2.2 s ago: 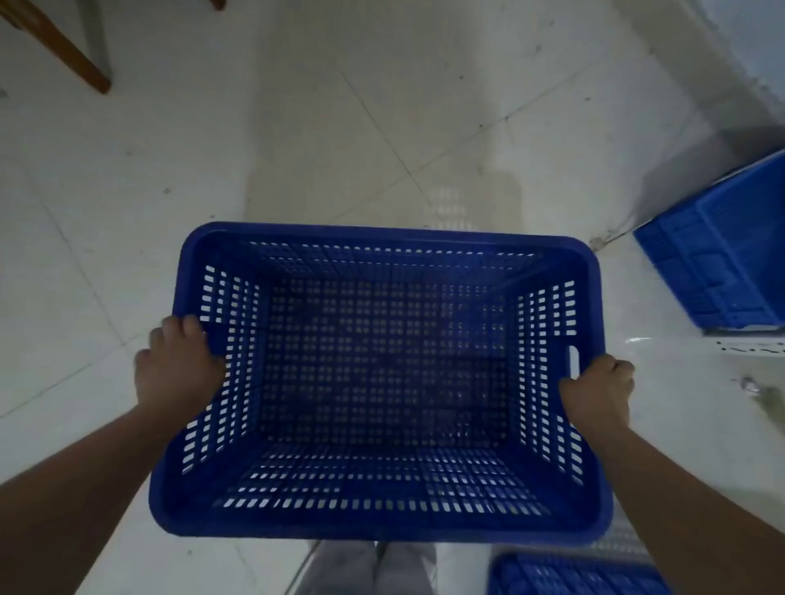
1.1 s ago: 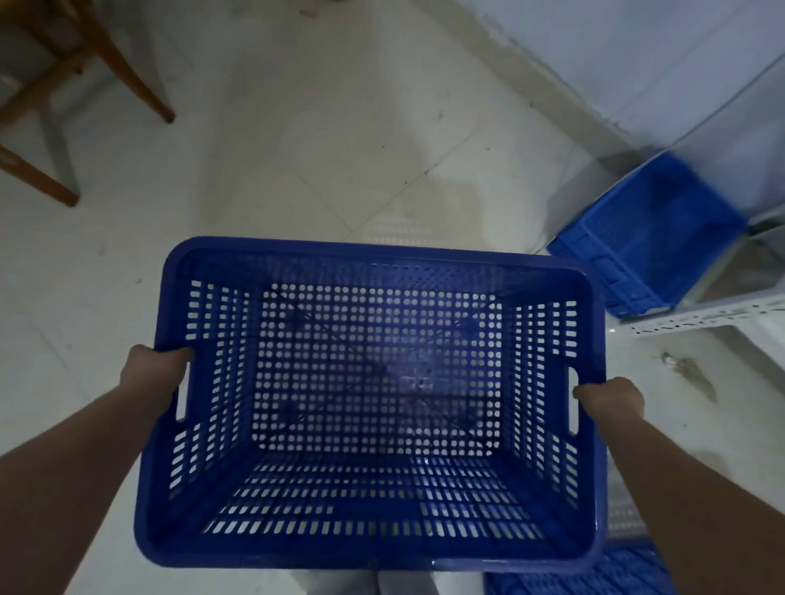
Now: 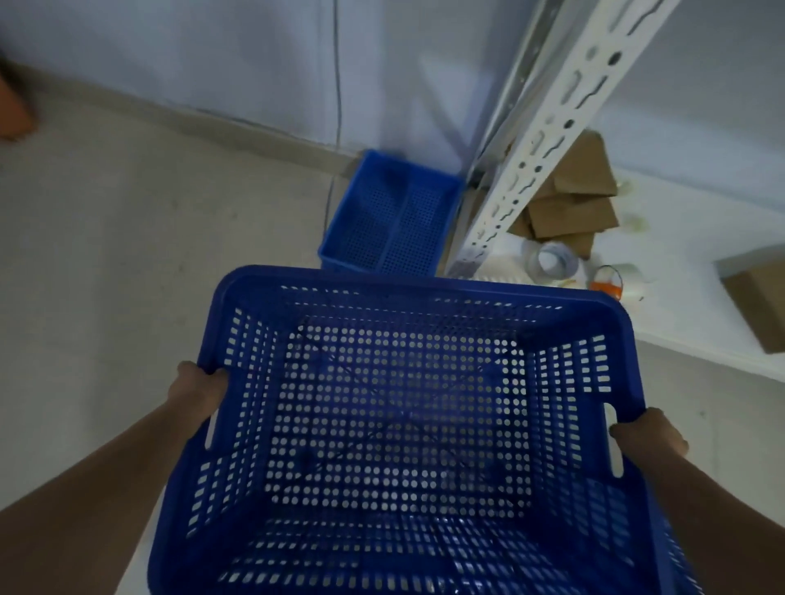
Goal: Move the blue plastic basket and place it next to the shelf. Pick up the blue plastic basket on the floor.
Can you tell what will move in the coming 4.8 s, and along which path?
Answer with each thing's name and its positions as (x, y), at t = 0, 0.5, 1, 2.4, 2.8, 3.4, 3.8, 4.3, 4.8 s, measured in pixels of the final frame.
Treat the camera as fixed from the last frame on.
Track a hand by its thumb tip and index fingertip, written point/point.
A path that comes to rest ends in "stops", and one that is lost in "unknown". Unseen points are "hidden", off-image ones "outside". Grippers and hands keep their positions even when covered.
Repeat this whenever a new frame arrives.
dark blue perforated plastic basket: (402, 429) (420, 412) (415, 415) (454, 372) stops
blue perforated plastic basket: (681, 570) (681, 570) (681, 570) (681, 570) (681, 570) (681, 570) (681, 570) outside outside
left hand: (224, 370)/(199, 374) (306, 329)/(285, 318) (309, 333)/(283, 329) unknown
right hand: (611, 433)/(627, 436) (591, 446)/(603, 458) (571, 408)/(585, 413) (556, 511)/(554, 514) outside outside outside outside outside

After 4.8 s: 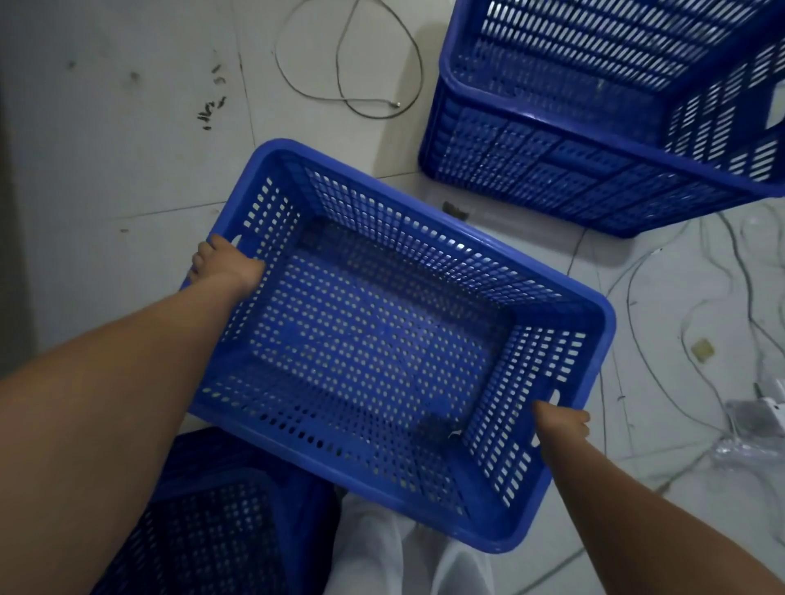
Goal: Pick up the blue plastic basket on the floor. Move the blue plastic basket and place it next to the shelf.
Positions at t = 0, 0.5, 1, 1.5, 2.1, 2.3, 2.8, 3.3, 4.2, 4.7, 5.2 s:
blue perforated plastic basket: (386, 341) (375, 344) (377, 342) (287, 286) hidden hidden outside outside outside outside outside
left hand: (261, 261)/(213, 240) (240, 256)/(209, 263) (179, 243)/(153, 225) outside unknown
right hand: (529, 407)/(568, 417) (542, 403)/(566, 420) (622, 402)/(637, 413) (737, 199)/(739, 216) unknown

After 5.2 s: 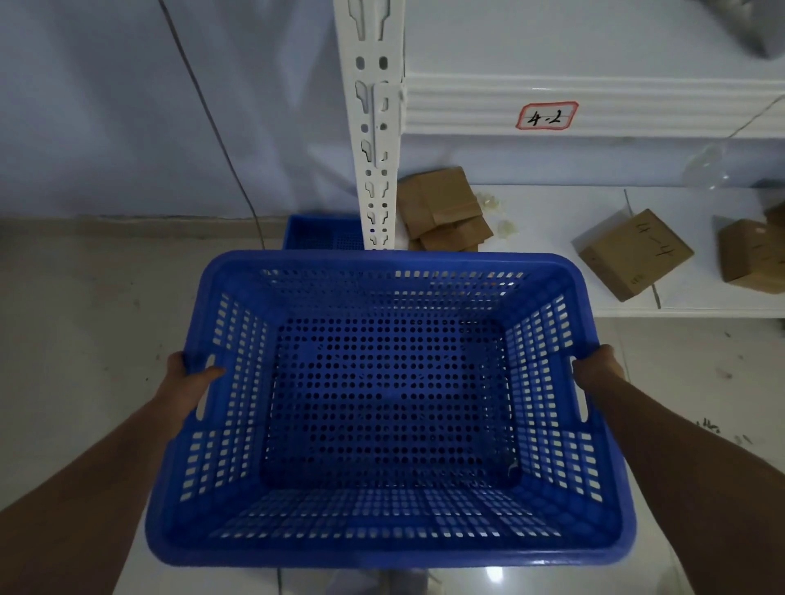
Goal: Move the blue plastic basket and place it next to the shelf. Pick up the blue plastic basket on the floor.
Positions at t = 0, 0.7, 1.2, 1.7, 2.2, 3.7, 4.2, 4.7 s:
blue perforated plastic basket: (392, 402) (391, 401) (393, 411) (390, 407) (391, 402) outside stops
left hand: (222, 363)/(185, 353) (221, 365)/(185, 356) (247, 416)/(238, 396) (376, 554)/(370, 545) (365, 548)/(372, 536) outside unknown
right hand: (576, 363)/(599, 358) (574, 362)/(596, 357) (553, 408)/(564, 388) (447, 553)/(444, 539) (454, 549)/(436, 531) unknown

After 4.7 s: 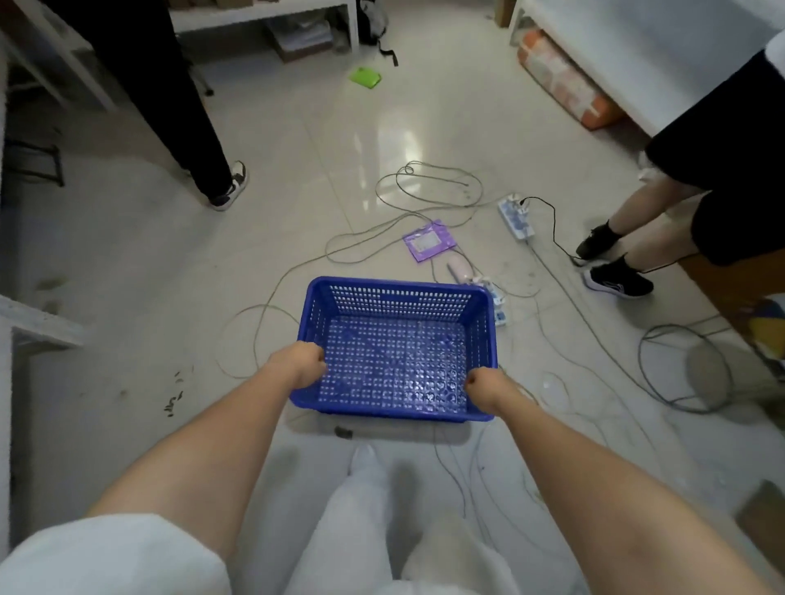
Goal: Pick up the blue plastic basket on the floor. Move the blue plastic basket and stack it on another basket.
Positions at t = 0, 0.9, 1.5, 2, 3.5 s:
blue perforated plastic basket: (396, 350) (396, 350) (396, 351) (393, 370) (144, 381)
left hand: (321, 362)/(319, 368) (327, 342)/(321, 347) (321, 348)/(298, 334) (300, 346)/(284, 357) outside
right hand: (472, 386)/(469, 393) (471, 352)/(470, 359) (478, 355)/(501, 336) (495, 349)/(503, 351) (270, 142)/(282, 140)

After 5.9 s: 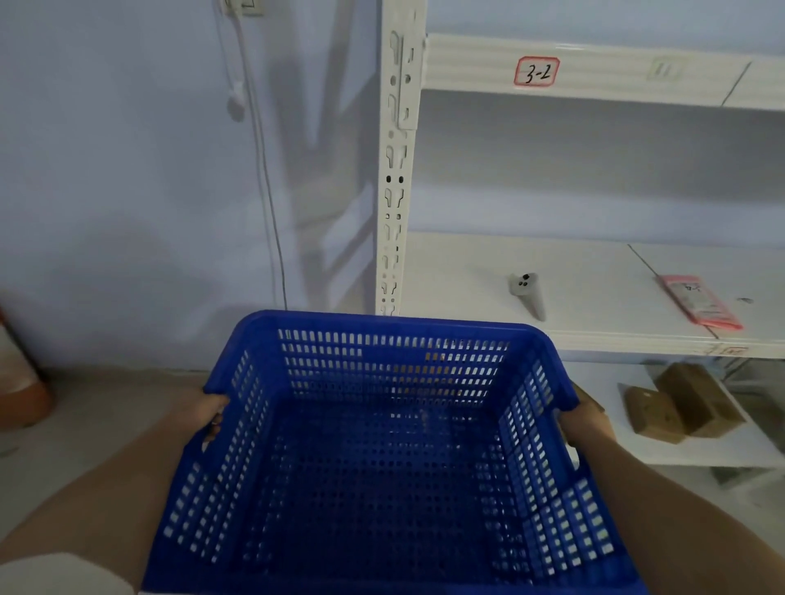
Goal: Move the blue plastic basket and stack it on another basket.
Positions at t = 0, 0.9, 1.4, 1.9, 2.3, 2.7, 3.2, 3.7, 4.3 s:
left hand: (221, 404)/(216, 411) (230, 392)/(221, 411) (227, 400)/(223, 411) (211, 444)/(206, 450) (325, 529)/(305, 559) (373, 537)/(343, 564) (365, 522)/(335, 552) (375, 541)/(342, 567) (370, 535)/(338, 577)
right hand: (562, 415)/(564, 416) (560, 399)/(566, 407) (557, 411)/(569, 415) (582, 477)/(613, 456) (486, 519)/(499, 544) (449, 537)/(475, 578) (448, 521)/(480, 558) (470, 537)/(492, 585) (463, 535)/(486, 582)

